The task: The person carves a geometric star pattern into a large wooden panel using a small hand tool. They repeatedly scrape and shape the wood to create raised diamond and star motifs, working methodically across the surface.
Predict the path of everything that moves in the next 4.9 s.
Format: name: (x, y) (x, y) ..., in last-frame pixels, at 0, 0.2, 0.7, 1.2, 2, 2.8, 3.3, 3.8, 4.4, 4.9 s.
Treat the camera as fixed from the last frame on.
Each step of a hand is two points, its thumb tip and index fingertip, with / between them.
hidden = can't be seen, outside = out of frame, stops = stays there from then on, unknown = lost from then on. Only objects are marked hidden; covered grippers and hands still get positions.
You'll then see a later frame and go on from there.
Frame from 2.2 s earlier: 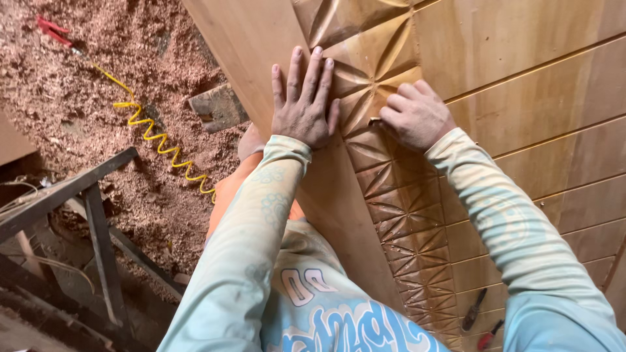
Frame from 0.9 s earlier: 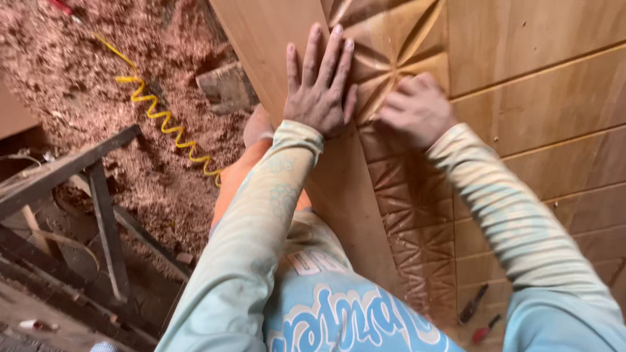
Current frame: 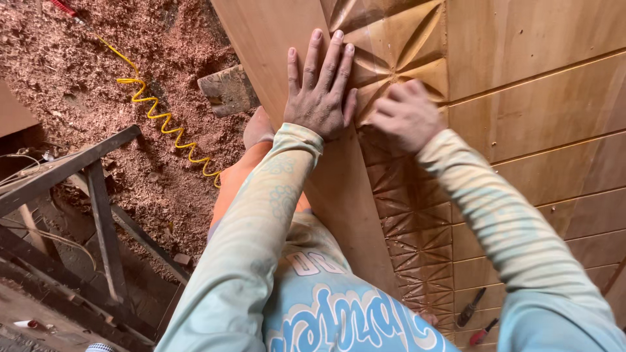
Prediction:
small folded piece of sandpaper: (366, 123) (385, 117) (366, 120) (368, 121) (386, 115) (398, 87) (401, 81) (407, 111) (407, 108) (427, 125)
left hand: (353, 91)/(347, 44) (350, 89)/(345, 43) (351, 92)/(347, 45) (350, 89)/(346, 42) (347, 91)/(342, 44) (346, 87)/(339, 40) (345, 89)/(339, 42) (347, 87)/(342, 39) (346, 90)/(341, 42) (345, 79)/(338, 31)
right hand: (382, 118)/(375, 117) (391, 119)/(402, 114) (376, 117)/(379, 114) (381, 120)/(379, 114) (398, 111)/(403, 108) (391, 86)/(403, 99) (389, 84)/(402, 95) (393, 104)/(404, 112) (393, 98)/(406, 107) (427, 118)/(433, 136)

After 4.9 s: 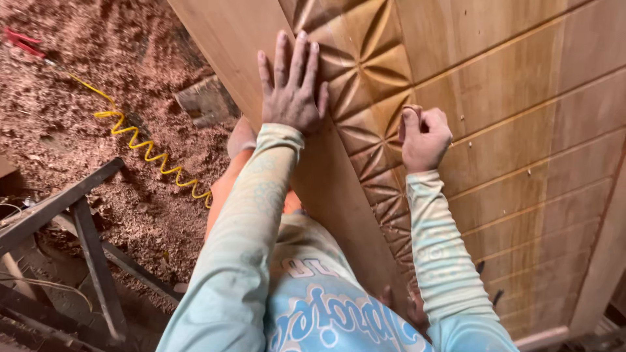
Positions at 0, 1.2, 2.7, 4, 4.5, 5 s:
small folded piece of sandpaper: (407, 117) hidden (381, 181) (380, 170) (365, 177) (363, 174)
left hand: (325, 85)/(312, 42) (292, 85)/(260, 47) (295, 83)/(263, 45) (292, 83)/(260, 43) (296, 83)/(264, 43) (299, 86)/(268, 47)
right hand: (406, 110)/(414, 127) (380, 162)/(378, 173) (382, 171)/(381, 182) (378, 160)/(377, 173) (360, 177)/(369, 182) (360, 170)/(367, 175)

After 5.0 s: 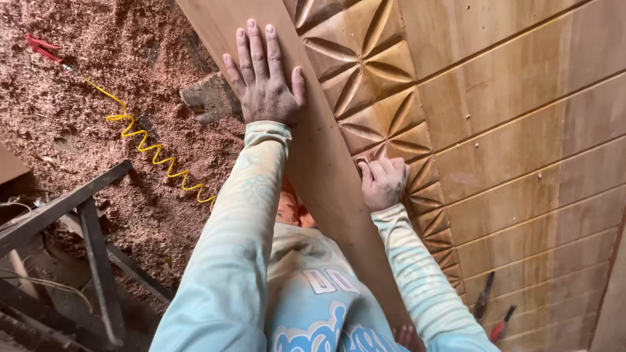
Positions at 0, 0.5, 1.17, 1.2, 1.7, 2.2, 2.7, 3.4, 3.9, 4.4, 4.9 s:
small folded piece of sandpaper: (362, 162) (383, 154) (379, 151) (381, 149) (365, 159) (367, 154) (380, 148) (359, 157) (374, 151) (378, 152) (359, 161)
left hand: (298, 69)/(267, 28) (301, 70)/(271, 33) (307, 64)/(278, 32) (308, 64)/(279, 33) (309, 63)/(279, 31) (306, 64)/(277, 32) (305, 67)/(276, 38) (306, 66)/(279, 32) stops
right hand: (359, 159)/(366, 164) (378, 160)/(387, 161) (386, 154)/(384, 150) (387, 154)/(385, 150) (371, 158)/(373, 155) (376, 155)/(376, 151) (376, 153)/(382, 150) (365, 157)/(371, 155) (374, 153)/(380, 151) (380, 156)/(379, 152) (371, 164)/(364, 159)

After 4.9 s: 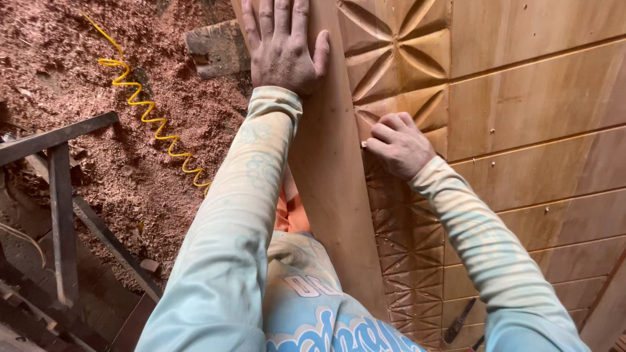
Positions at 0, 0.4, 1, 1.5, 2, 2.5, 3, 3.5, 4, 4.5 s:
small folded piece of sandpaper: (365, 145) (379, 137) (377, 137) (362, 137) (375, 133) (426, 161) (380, 161) (393, 94) (400, 100) (398, 104)
left hand: (322, 30)/outside (319, 29)/outside (318, 29)/outside (317, 28)/outside (315, 33)/outside (300, 25)/outside (381, 173)/(377, 166) (392, 103)/(384, 99) (386, 116)/(399, 92) (392, 115)/(395, 105)
right hand: (377, 150)/(370, 143) (385, 144)/(382, 138) (382, 144)/(379, 137) (366, 138)/(375, 136) (374, 138)/(381, 138) (433, 149)/(436, 154) (408, 167)/(407, 158) (482, 89)/(525, 77) (475, 94)/(512, 82) (476, 99)/(517, 84)

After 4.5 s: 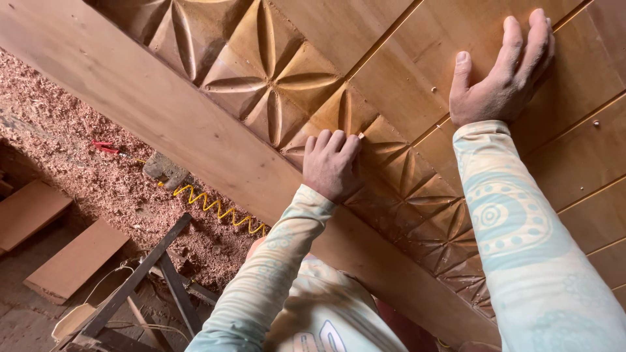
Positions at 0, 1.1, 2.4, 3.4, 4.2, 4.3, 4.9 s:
small folded piece of sandpaper: (359, 138) (358, 130) (358, 134) (358, 142) (348, 194) (352, 203) (375, 192)
left hand: (359, 151)/(355, 142) (366, 135)/(352, 136) (364, 135)/(360, 128) (360, 141)/(355, 134) (349, 206)/(350, 195) (350, 212)/(346, 208) (196, 111)/(152, 108)

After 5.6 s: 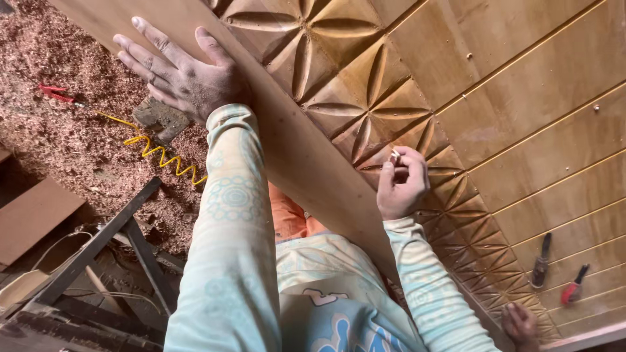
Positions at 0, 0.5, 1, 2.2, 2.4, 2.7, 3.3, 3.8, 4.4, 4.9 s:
small folded piece of sandpaper: (396, 159) (409, 126) (416, 114) (411, 108) (413, 103) (409, 94) (420, 103) (425, 115) (418, 106) (412, 97)
left hand: (197, 28)/(137, 18) (201, 29)/(144, 17) (202, 27)/(149, 22) (202, 38)/(141, 24) (202, 39)/(141, 26) (201, 43)/(146, 30) (203, 38)/(148, 30) (205, 37)/(146, 25) (207, 35)/(148, 23) (204, 39)/(151, 25)
right hand: (388, 158)/(396, 159) (404, 131)/(417, 121) (415, 120)/(421, 103) (404, 120)/(415, 103) (412, 117)/(416, 104) (410, 109)/(413, 98) (417, 109)/(418, 102) (437, 118)/(432, 112) (416, 114)/(413, 103) (369, 147)/(401, 106)

